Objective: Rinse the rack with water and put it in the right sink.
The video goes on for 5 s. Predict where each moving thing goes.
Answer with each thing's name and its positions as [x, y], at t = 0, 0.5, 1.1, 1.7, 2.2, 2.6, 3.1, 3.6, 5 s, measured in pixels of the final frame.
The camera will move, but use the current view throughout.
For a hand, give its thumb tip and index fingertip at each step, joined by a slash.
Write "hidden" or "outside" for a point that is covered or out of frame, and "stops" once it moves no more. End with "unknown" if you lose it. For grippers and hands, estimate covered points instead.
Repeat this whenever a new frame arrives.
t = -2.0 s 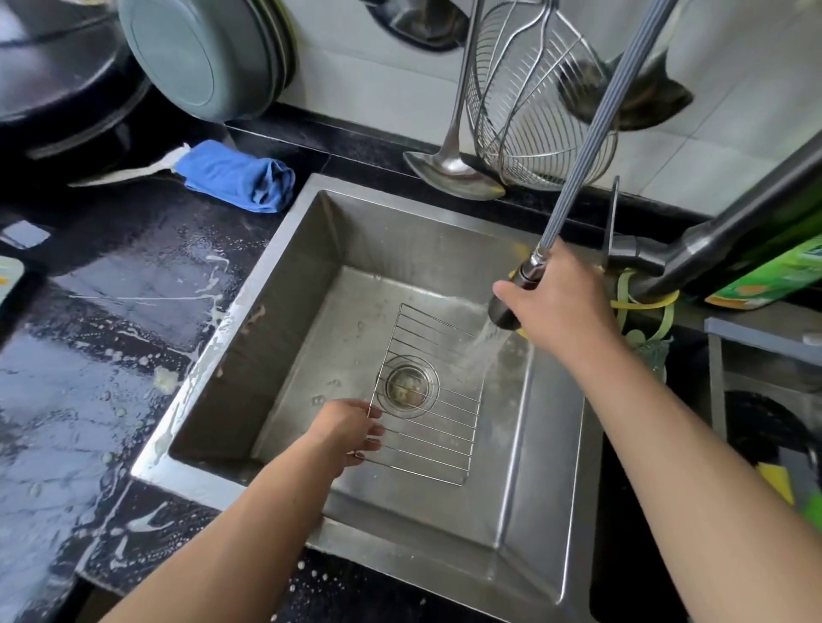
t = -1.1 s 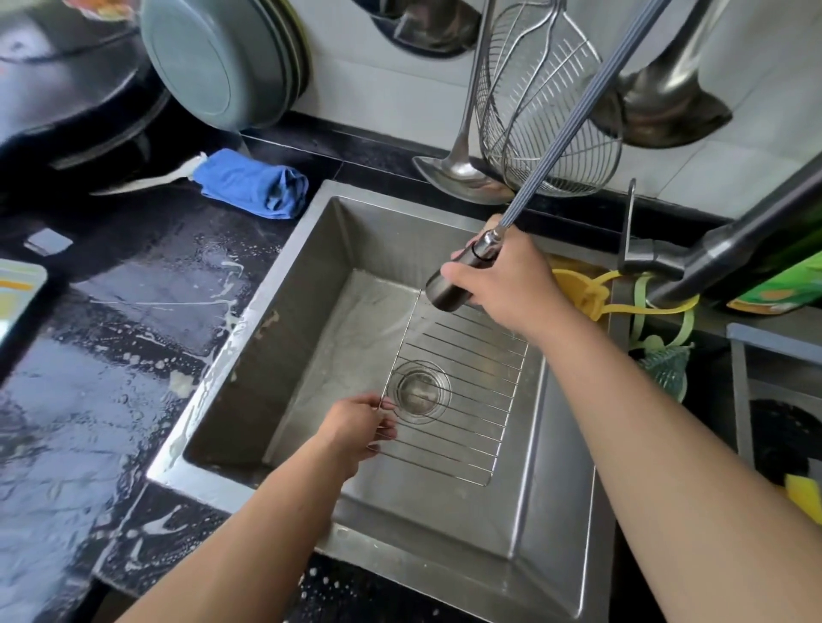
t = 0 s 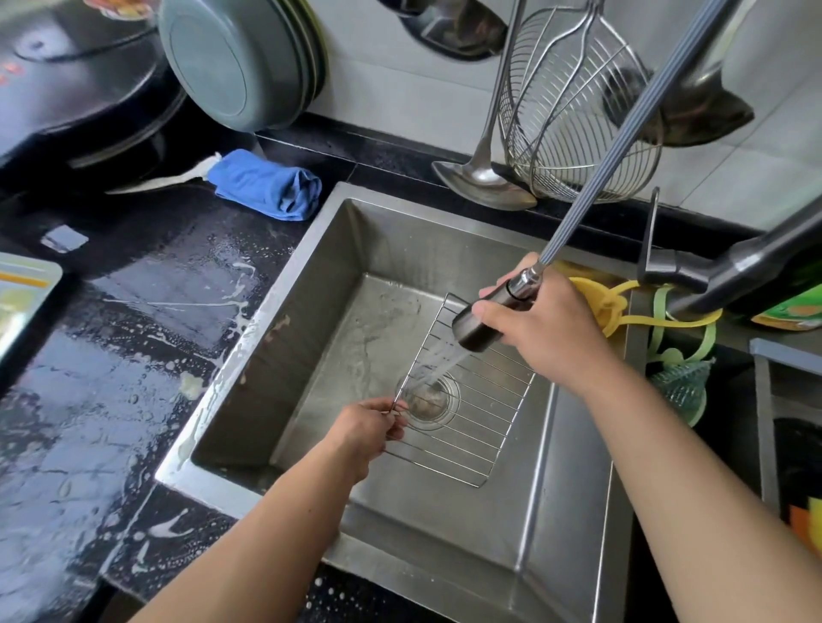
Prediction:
metal wire rack: [462, 392] [453, 380] [463, 386] [446, 379] [434, 392] [442, 412] [421, 396] [445, 447] [378, 401]
pull-out faucet spray head: [492, 313] [506, 354] [518, 274] [485, 351] [517, 302] [568, 351] [603, 354] [442, 345] [546, 315]
left hand: [385, 420]/[405, 411] [396, 415]/[409, 403] [386, 427]/[404, 410] [398, 407]/[406, 394] [376, 402]/[374, 370] [412, 359]/[408, 352] [377, 325]/[395, 327] [397, 416]/[392, 387] [327, 394]/[343, 353]
right hand: [472, 304]/[494, 294] [481, 346]/[503, 338] [502, 261]/[536, 241] [460, 340]/[493, 334] [502, 288]/[534, 276] [545, 341]/[567, 335] [588, 345]/[605, 338] [427, 339]/[432, 325] [497, 365]/[513, 352]

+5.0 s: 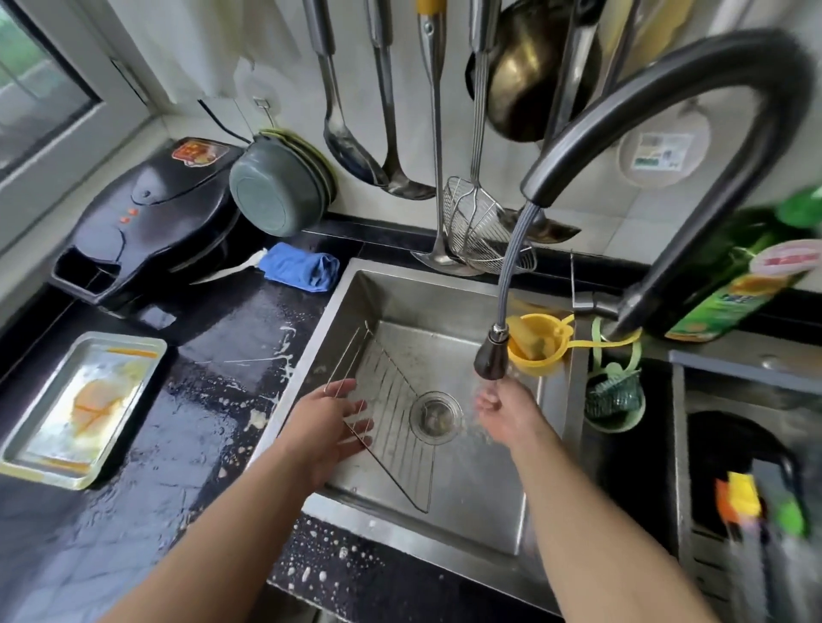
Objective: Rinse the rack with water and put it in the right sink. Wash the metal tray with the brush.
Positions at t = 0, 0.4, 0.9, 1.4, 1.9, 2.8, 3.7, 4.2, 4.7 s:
metal wire rack: [385, 417] [424, 421] [349, 424] [610, 540] [776, 508] hidden hidden hidden [682, 518]
rectangular metal tray: [85, 409] [85, 409] [85, 409] [85, 409] [85, 409] [85, 409] [76, 410] [45, 435] [223, 418]
white cleaning brush: [234, 268] [234, 268] [234, 268] [234, 268] [234, 268] [234, 268] [216, 308] [201, 339] [454, 520]
left hand: [351, 414]/[360, 386] [373, 419]/[379, 386] [304, 413]/[314, 407] [487, 485]/[513, 488] [676, 512]/[678, 493] [98, 525]/[98, 513] [39, 467]/[57, 468] [19, 486]/[23, 465] [176, 449]/[179, 436]
right hand: [476, 386]/[485, 376] [569, 311]/[557, 283] [543, 442]/[526, 417] [733, 617]/[717, 600] [777, 621]/[765, 598] [281, 443]/[275, 430] [234, 291]/[234, 287] [212, 354]/[210, 370] [437, 500]/[433, 469]

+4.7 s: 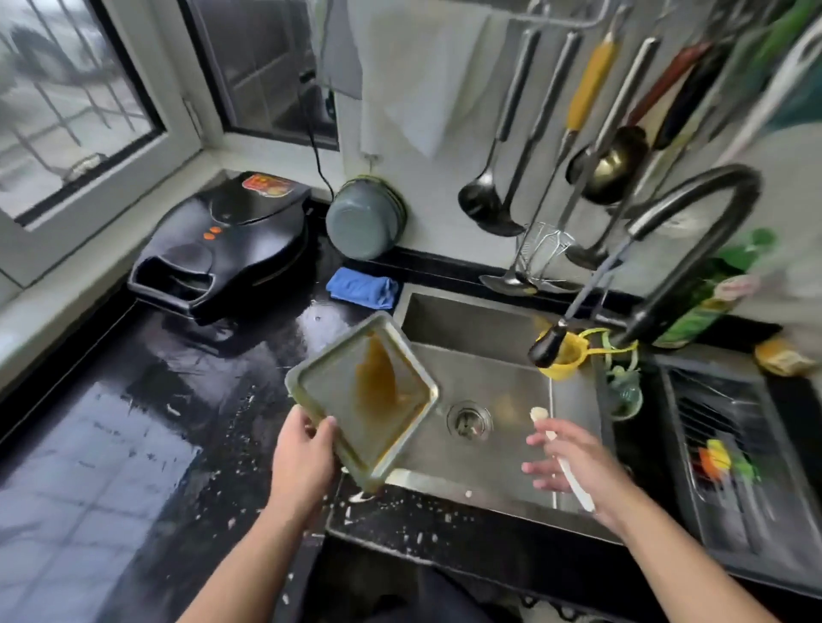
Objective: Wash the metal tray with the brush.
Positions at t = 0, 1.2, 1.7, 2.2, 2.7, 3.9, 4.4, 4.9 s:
rectangular metal tray: [365, 397] [409, 479] [409, 474] [413, 474] [417, 482] [413, 470] [415, 467] [423, 474]
white cleaning brush: [563, 460] [502, 488] [494, 483] [468, 505] [440, 526] [396, 543] [390, 544] [376, 501]
left hand: [333, 422]/[337, 410] [351, 487]/[347, 487] [357, 494]/[351, 492] [357, 470]/[350, 481] [358, 471]/[356, 476] [355, 478]/[347, 485] [351, 485]/[357, 490] [354, 480]/[358, 489]
right hand: [545, 450]/[533, 431] [525, 510]/[505, 480] [515, 511]/[501, 488] [511, 506]/[476, 494] [478, 534]/[462, 515] [434, 555]/[402, 523] [420, 574]/[396, 551] [399, 525]/[385, 497]

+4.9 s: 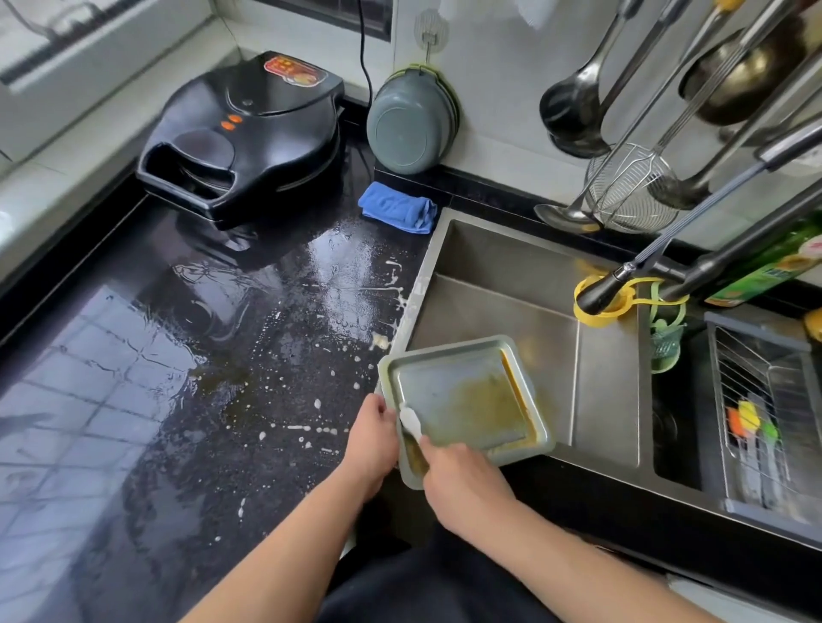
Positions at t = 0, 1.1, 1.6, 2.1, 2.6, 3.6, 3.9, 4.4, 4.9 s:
rectangular metal tray: [465, 409] [460, 433] [456, 439] [449, 434] [451, 432] [452, 419] [445, 416] [453, 411] [435, 389]
white cleaning brush: [416, 430] [496, 383] [531, 402] [512, 376] [471, 373] [396, 399] [403, 426] [397, 475] [414, 479]
left hand: [390, 407]/[394, 417] [387, 416]/[386, 410] [388, 415]/[387, 409] [387, 420]/[389, 414] [387, 423]/[390, 414] [386, 443]/[400, 402] [383, 446]/[401, 396] [367, 411]/[390, 397] [381, 426]/[377, 408]
right hand: [440, 455]/[423, 427] [533, 395]/[506, 372] [583, 417]/[542, 382] [525, 407]/[520, 380] [484, 401]/[475, 377] [436, 394]/[396, 384] [451, 421]/[403, 411] [442, 469]/[400, 453] [449, 513]/[424, 477]

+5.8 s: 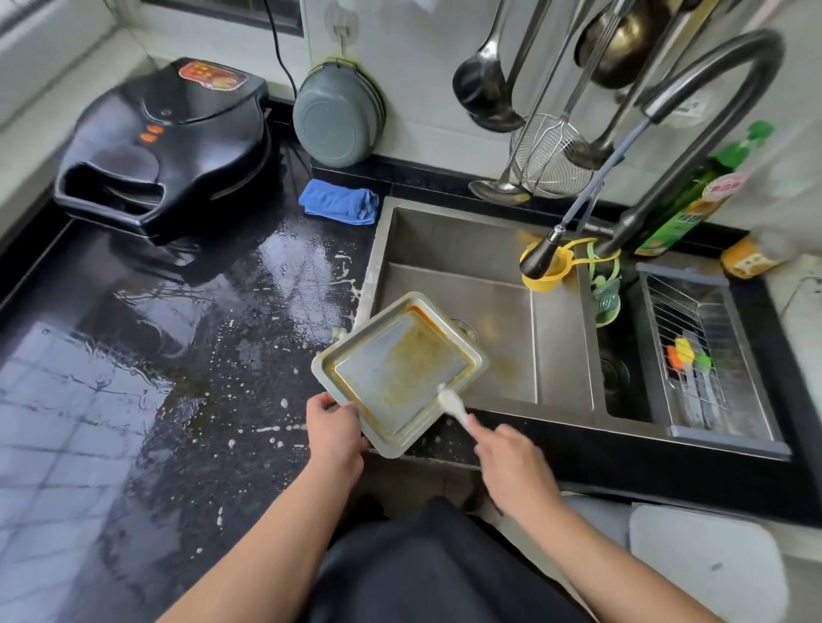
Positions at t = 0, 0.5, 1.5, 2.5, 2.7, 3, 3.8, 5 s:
rectangular metal tray: [401, 372] [384, 387] [376, 383] [375, 383] [378, 387] [379, 387] [380, 385] [410, 401]
white cleaning brush: [459, 412] [431, 443] [478, 425] [477, 415] [473, 413] [479, 433] [458, 343] [413, 312]
left hand: [355, 413]/[346, 395] [326, 403]/[313, 395] [393, 431]/[384, 388] [385, 433]/[384, 387] [385, 436]/[387, 390] [386, 437]/[389, 391] [385, 438]/[388, 390] [373, 459]/[329, 410]
right hand: [478, 442]/[464, 412] [460, 465]/[442, 434] [509, 452]/[488, 415] [511, 395]/[476, 388] [507, 404]/[474, 390] [524, 431]/[481, 422] [487, 337]/[459, 325] [434, 346]/[419, 308]

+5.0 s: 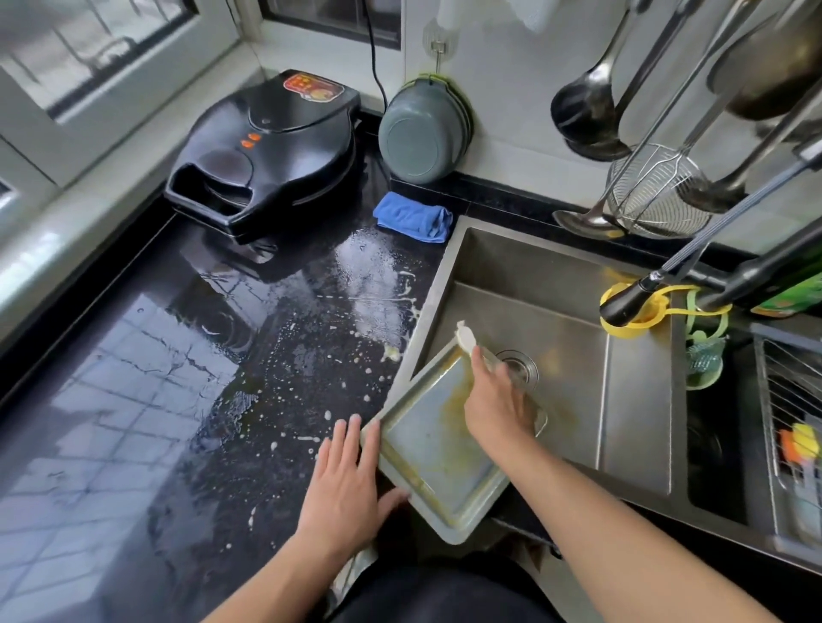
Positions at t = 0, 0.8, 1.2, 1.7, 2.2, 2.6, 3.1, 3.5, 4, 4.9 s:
white cleaning brush: [470, 346] [420, 429] [448, 413] [436, 425] [451, 410] [468, 379] [434, 376] [455, 393] [461, 404] [463, 455]
left hand: [405, 494]/[369, 431] [395, 464]/[364, 411] [399, 470]/[364, 416] [410, 486]/[373, 425] [405, 504]/[386, 462] [422, 523]/[421, 472] [406, 512]/[436, 486] [398, 519]/[429, 493] [393, 501]/[414, 488] [379, 490]/[402, 475]
right hand: [487, 387]/[477, 342] [466, 450]/[431, 412] [492, 437]/[460, 398] [477, 454]/[443, 411] [500, 433]/[459, 396] [490, 418]/[477, 373] [471, 400]/[441, 369] [487, 425]/[461, 386] [498, 440]/[472, 396] [520, 476]/[472, 436]

